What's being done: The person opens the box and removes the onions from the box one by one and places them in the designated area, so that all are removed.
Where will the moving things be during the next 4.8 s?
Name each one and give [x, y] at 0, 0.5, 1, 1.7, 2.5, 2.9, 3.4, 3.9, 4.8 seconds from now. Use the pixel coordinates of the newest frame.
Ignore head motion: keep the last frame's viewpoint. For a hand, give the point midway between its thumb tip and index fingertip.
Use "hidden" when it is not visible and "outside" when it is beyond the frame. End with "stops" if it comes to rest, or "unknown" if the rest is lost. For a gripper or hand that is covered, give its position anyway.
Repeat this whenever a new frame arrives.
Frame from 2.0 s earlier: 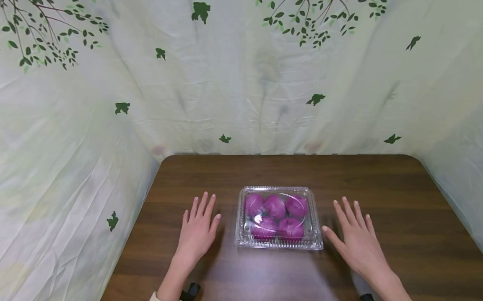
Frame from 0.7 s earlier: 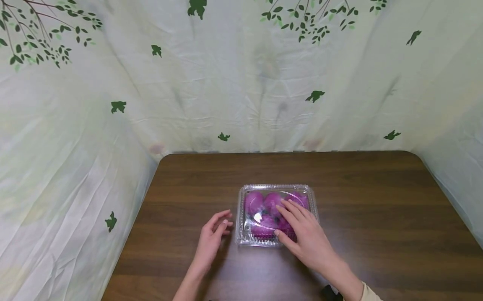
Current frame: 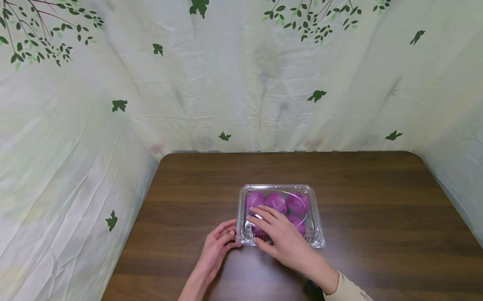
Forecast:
right hand: [243, 228] [231, 235] [231, 237] [230, 241] [230, 239] [228, 236] [234, 231] [256, 228] [288, 223]

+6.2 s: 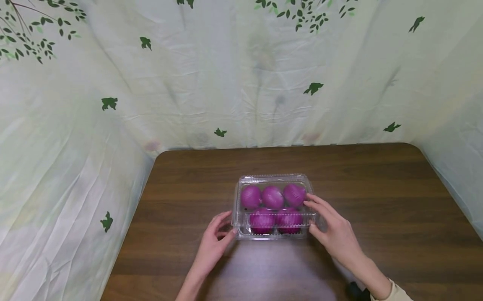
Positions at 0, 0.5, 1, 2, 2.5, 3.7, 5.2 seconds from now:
left hand: [229, 221] [236, 219] [238, 216] unknown
right hand: [300, 213] [302, 211] [308, 204] [314, 175] [306, 163] [302, 166] [303, 175]

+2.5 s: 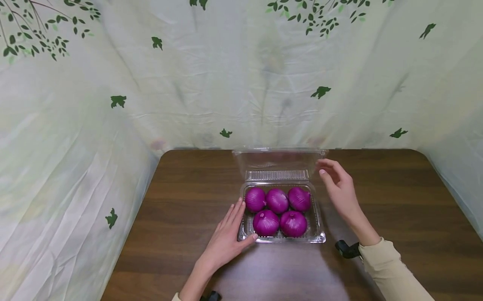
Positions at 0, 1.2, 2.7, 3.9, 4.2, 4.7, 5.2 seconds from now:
right hand: [312, 166] [307, 168] [308, 178] [293, 201] stops

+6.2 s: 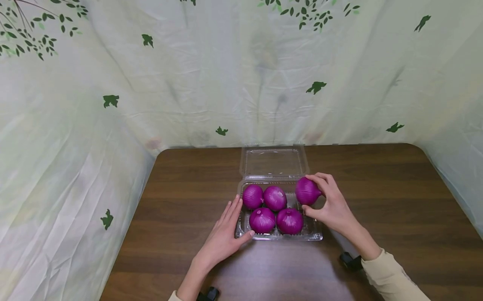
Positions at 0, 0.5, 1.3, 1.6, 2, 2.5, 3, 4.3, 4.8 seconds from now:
purple onion: [307, 191] [317, 191] [330, 191] [330, 191] [330, 192] [330, 193] [330, 194] [329, 198] [332, 192]
right hand: [296, 193] [306, 193] [322, 193] [321, 193] [322, 192] [322, 193] [323, 193] [318, 196] [321, 190]

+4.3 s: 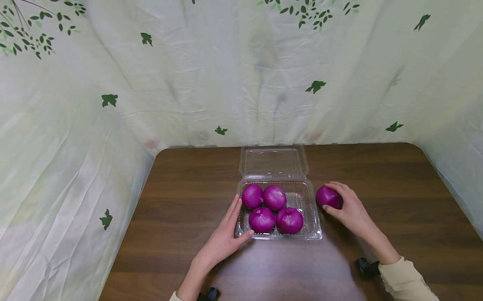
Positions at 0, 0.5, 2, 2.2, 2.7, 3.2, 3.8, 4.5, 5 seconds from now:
right hand: [317, 196] [320, 190] [281, 214] [278, 215] [277, 220] [274, 220] [275, 220] [277, 218] [281, 216]

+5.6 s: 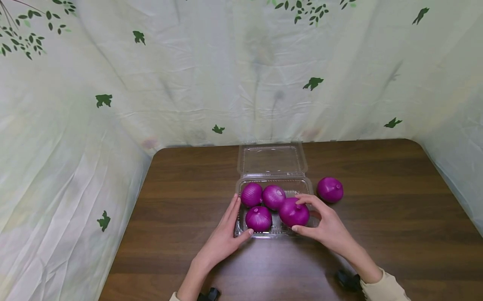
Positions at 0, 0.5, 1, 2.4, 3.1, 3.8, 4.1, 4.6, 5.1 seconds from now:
purple onion: [294, 212] [312, 208] [340, 198] [359, 189] [357, 189] [355, 185] stops
right hand: [287, 216] [306, 211] [334, 200] [353, 186] [352, 188] [357, 189] [355, 189] [323, 194] [295, 200]

